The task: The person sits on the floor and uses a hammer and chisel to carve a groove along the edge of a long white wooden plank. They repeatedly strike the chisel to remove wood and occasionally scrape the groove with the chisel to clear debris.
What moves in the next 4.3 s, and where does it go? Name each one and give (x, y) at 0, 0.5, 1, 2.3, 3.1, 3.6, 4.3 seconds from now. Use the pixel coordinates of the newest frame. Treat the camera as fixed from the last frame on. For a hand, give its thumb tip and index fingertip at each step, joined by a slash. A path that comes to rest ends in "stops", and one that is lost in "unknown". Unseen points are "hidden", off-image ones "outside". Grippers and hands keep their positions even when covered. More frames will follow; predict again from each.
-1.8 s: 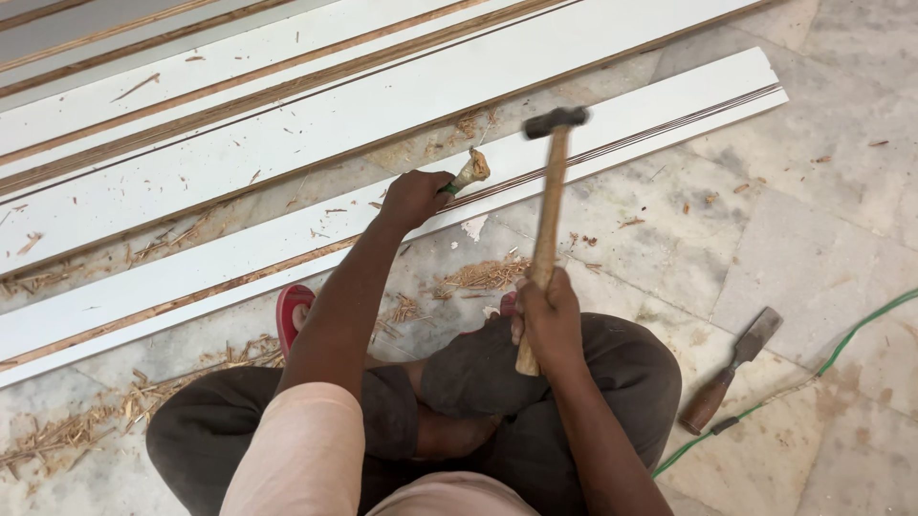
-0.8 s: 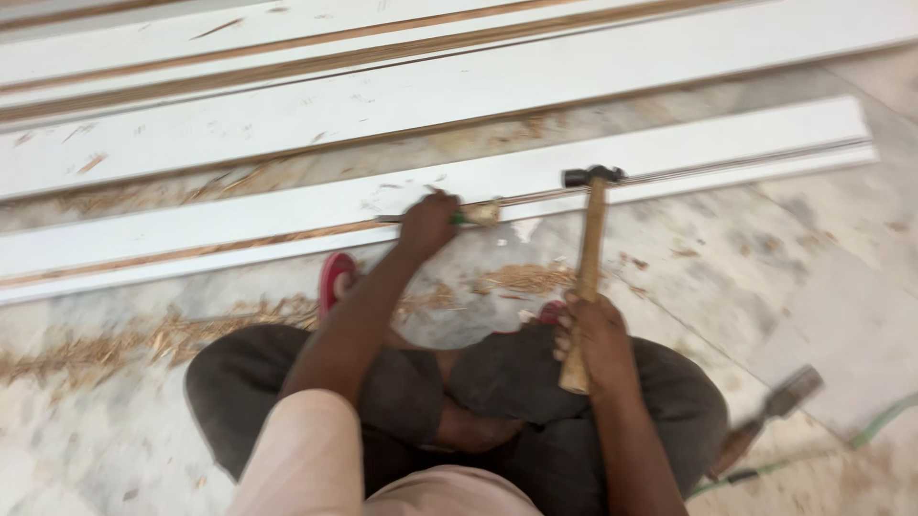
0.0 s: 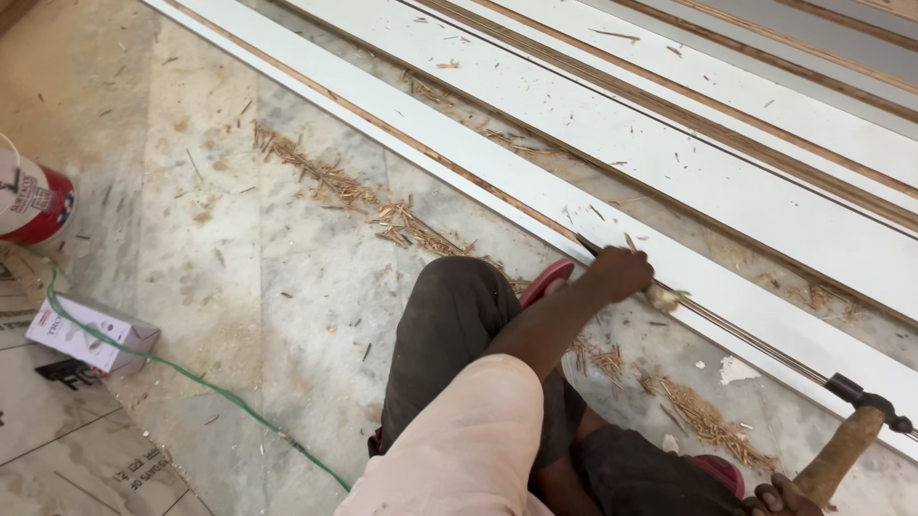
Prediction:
ball-peen hammer with wooden handle: (836, 462) (832, 460) (803, 441) (812, 450) (804, 448) (815, 446) (815, 445)
narrow chisel with frayed pale handle: (635, 281) (597, 225) (603, 222) (631, 308) (660, 306) (707, 266) (682, 259)
left hand: (634, 277)/(636, 276) (599, 239)/(602, 226) (613, 235)/(621, 205) (641, 340)/(651, 309) (666, 321)/(678, 308) (723, 286)/(727, 243) (706, 276)/(691, 253)
right hand: (783, 460)/(764, 447) (799, 475)/(781, 470) (773, 453)/(764, 459) (781, 466)/(772, 473) (778, 470)/(759, 464) (785, 463)/(772, 469) (782, 460)/(771, 468)

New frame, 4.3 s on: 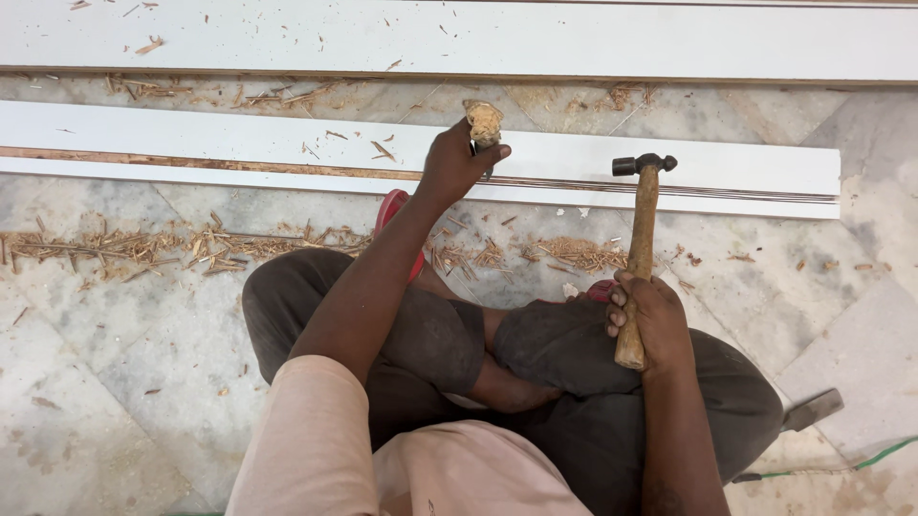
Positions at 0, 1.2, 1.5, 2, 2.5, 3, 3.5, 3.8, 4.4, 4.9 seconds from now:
ball-peen hammer with wooden handle: (641, 248) (649, 261) (648, 257) (600, 223) (639, 212) (661, 237) (584, 257) (572, 258) (561, 255) (547, 236)
narrow chisel with frayed pale handle: (483, 145) (474, 157) (481, 157) (490, 162) (494, 162) (487, 156) (482, 152) (482, 149) (484, 148) (493, 152)
left hand: (508, 151)/(489, 135) (494, 165)/(482, 149) (498, 167)/(480, 156) (504, 172)/(491, 158) (505, 174)/(493, 157) (497, 170)/(483, 159) (498, 163)/(480, 159) (496, 160)/(482, 150) (496, 161)/(483, 150) (500, 167)/(489, 154)
right hand: (625, 274)/(622, 284) (633, 283)/(627, 290) (631, 282)/(628, 290) (559, 319)/(567, 308) (568, 319)/(580, 315) (589, 322)/(590, 322) (545, 325)/(544, 319) (538, 327)/(538, 323) (531, 325)/(533, 319) (524, 300)/(540, 298)

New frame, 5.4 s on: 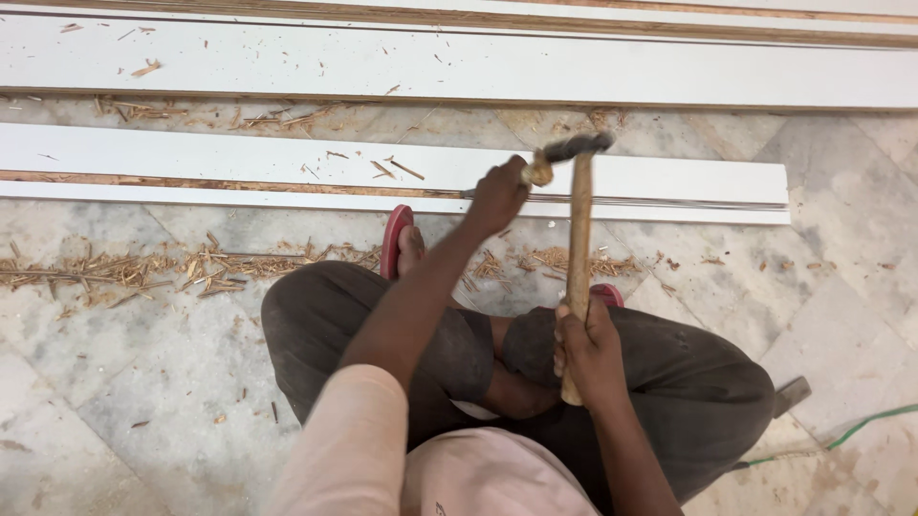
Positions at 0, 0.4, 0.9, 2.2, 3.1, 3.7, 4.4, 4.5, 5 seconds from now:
ball-peen hammer with wooden handle: (578, 258) (612, 269) (668, 250) (611, 265) (637, 275) (599, 277) (615, 269) (566, 276) (579, 280)
left hand: (528, 188)/(523, 174) (531, 201)/(524, 189) (529, 193)/(518, 181) (524, 207)/(517, 192) (525, 198)/(511, 189) (524, 196)/(512, 186) (523, 198)/(511, 187) (521, 196)/(512, 185) (516, 192)/(508, 183)
right hand: (564, 308)/(563, 312) (580, 310)/(581, 317) (630, 306)/(625, 304) (582, 313)/(583, 316) (607, 319)/(605, 325) (579, 322)/(581, 325) (571, 312)/(572, 313) (544, 323)/(546, 324) (559, 322)/(560, 325)

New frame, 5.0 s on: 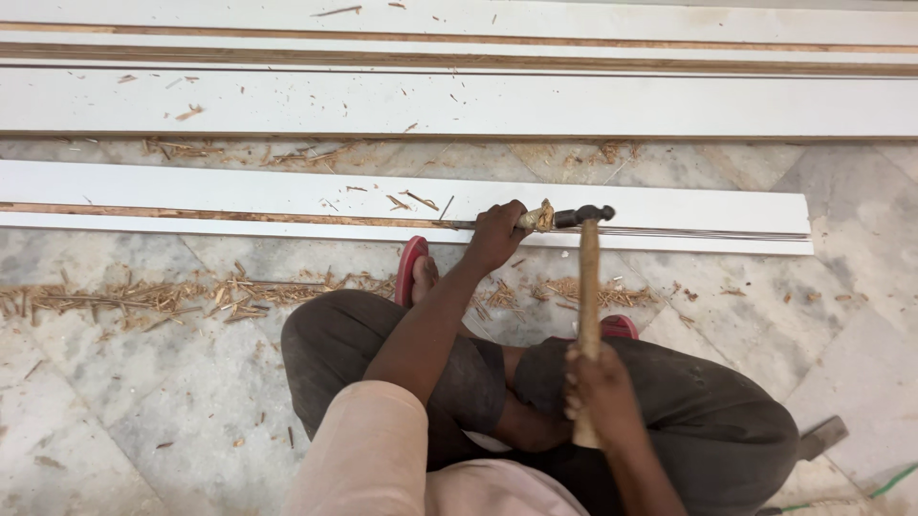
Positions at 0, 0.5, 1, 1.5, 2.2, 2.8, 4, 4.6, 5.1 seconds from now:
ball-peen hammer with wooden handle: (588, 312) (597, 306) (589, 307) (671, 303) (693, 288) (656, 296) (655, 298) (572, 310) (589, 302)
narrow chisel with frayed pale handle: (512, 221) (509, 218) (480, 214) (501, 219) stops
left hand: (529, 228)/(522, 219) (524, 226)/(518, 216) (499, 219)/(493, 210) (520, 227)/(512, 216) (527, 230)/(520, 217) (507, 225)/(506, 216) (522, 232)/(513, 219) stops
right hand: (568, 353)/(570, 356) (577, 347)/(577, 350) (571, 354)/(573, 356) (628, 353)/(627, 347) (633, 345)/(634, 339) (613, 353)/(614, 341) (593, 355)/(596, 350) (550, 360)/(554, 357) (573, 354)/(573, 351)

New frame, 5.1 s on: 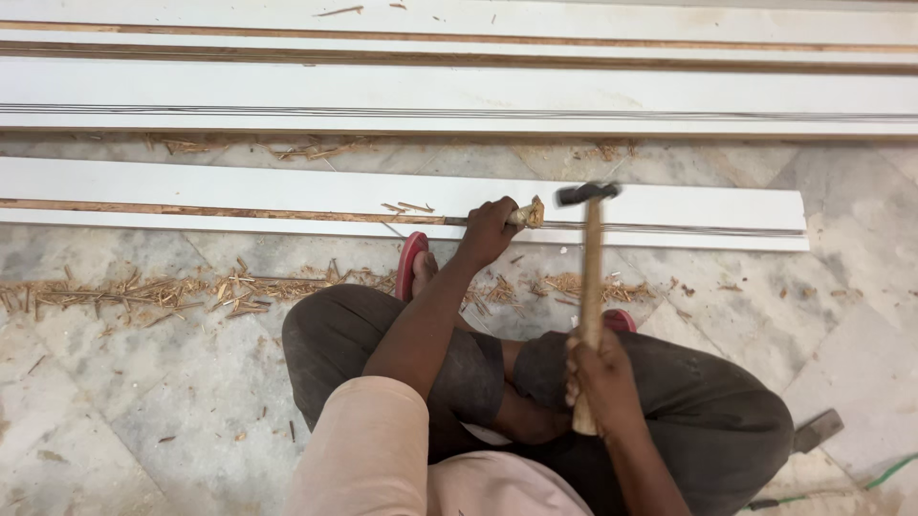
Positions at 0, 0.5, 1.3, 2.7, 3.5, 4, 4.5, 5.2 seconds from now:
ball-peen hammer with wooden handle: (590, 295) (619, 291) (584, 301) (574, 282) (621, 284) (651, 276) (603, 292) (552, 308)
narrow chisel with frayed pale handle: (503, 218) (506, 219) (490, 187) (507, 209) (500, 202) (505, 212) (509, 218) (481, 224)
left hand: (521, 226)/(513, 216) (522, 227)/(514, 218) (509, 194)/(501, 179) (508, 224)/(513, 197) (504, 216)/(501, 195) (507, 224)/(509, 199) (509, 231)/(513, 212) (487, 224)/(493, 218)
right hand: (574, 347)/(574, 344) (587, 336)/(591, 337) (563, 345)/(562, 342) (553, 333)/(557, 330) (586, 328)/(587, 323) (595, 330)/(599, 326) (565, 339)/(569, 334) (536, 349)/(535, 352)

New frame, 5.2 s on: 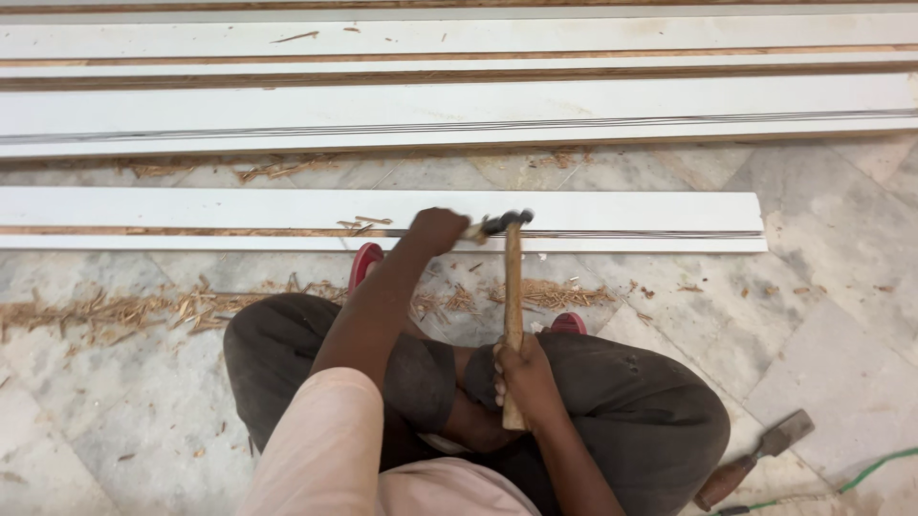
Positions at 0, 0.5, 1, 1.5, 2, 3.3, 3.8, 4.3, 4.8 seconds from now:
ball-peen hammer with wooden handle: (512, 307) (553, 287) (563, 279) (582, 267) (528, 291) (553, 278) (538, 279) (580, 269) (484, 316)
narrow chisel with frayed pale handle: (450, 232) (420, 195) (440, 210) (446, 215) (447, 217) (447, 223) (411, 213) (429, 221) (405, 219)
left hand: (456, 231)/(462, 225) (431, 205)/(422, 188) (446, 223)/(443, 203) (447, 229)/(451, 206) (445, 229)/(451, 208) (446, 232)/(447, 222) (419, 224)/(410, 212) (435, 231)/(433, 218) (408, 227)/(411, 214)
right hand: (498, 349)/(499, 351) (526, 333)/(526, 327) (532, 330)/(534, 321) (541, 327)/(546, 315) (506, 340)/(510, 331) (510, 339)/(517, 327) (515, 334)/(518, 323) (538, 331)/(542, 320) (476, 356)/(480, 355)

